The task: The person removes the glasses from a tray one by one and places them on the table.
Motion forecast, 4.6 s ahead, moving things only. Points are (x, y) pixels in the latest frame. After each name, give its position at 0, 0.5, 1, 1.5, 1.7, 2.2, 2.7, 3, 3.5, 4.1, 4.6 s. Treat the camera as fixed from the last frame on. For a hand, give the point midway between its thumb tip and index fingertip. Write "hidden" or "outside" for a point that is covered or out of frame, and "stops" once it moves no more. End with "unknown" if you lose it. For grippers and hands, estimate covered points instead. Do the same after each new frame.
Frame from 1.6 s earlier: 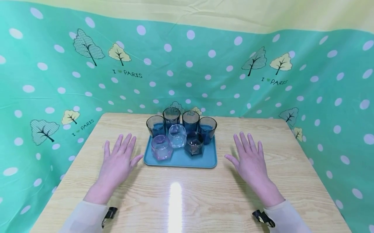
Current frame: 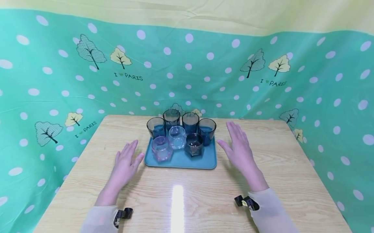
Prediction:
left hand: (136, 147) (136, 148) (140, 151) (144, 155) (144, 156) stops
right hand: (222, 130) (218, 124) (215, 120) (213, 119) (211, 120) (208, 122) (206, 124) stops

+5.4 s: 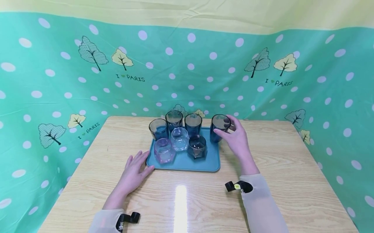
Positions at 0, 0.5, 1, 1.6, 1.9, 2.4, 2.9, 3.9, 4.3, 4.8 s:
tall smoky gray glass: (219, 127) (227, 126) (232, 125) stops
right hand: (220, 122) (228, 119) (232, 120) (233, 121) (232, 121) (232, 120) (232, 120) (235, 114) (223, 111) (205, 112)

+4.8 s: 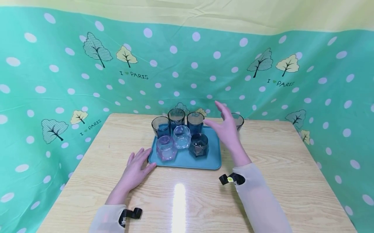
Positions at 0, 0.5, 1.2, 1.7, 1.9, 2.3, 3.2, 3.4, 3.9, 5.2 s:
right hand: (208, 110) (198, 111) (193, 116) stops

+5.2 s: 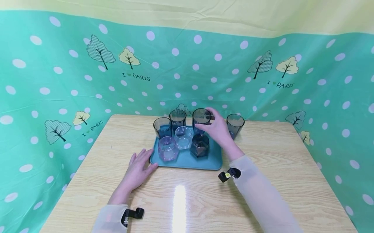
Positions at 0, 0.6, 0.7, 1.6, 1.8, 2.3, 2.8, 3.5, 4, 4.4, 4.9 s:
tall smoky gray glass: (201, 120) (211, 119) (213, 120) (235, 129) (238, 131) (246, 132) (252, 131) (255, 130) (253, 129) stops
right hand: (199, 116) (209, 114) (211, 114) (234, 123) (238, 125) (246, 125) (253, 124) (258, 122) (256, 121) stops

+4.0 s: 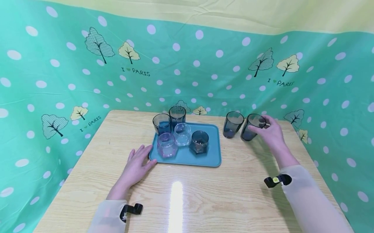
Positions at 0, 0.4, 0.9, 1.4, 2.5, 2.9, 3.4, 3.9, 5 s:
right hand: (256, 119) (254, 119) (254, 119) (253, 119) (250, 109) (240, 105) (223, 104) (207, 105) (184, 105)

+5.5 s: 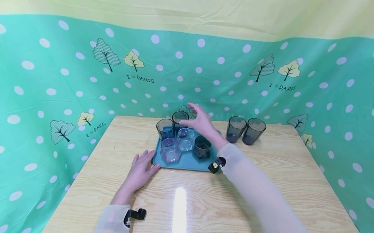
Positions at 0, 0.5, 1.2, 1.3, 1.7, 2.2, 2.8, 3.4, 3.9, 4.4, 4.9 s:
tall smoky gray glass: (181, 122) (181, 122) (181, 122) (181, 122) (181, 121) (181, 122) (180, 121) (181, 121) (184, 120) (187, 117) (191, 114)
right hand: (181, 112) (178, 115) (177, 116) (177, 116) (177, 117) (177, 117) (177, 117) (177, 117) (180, 116) (184, 112) (189, 107)

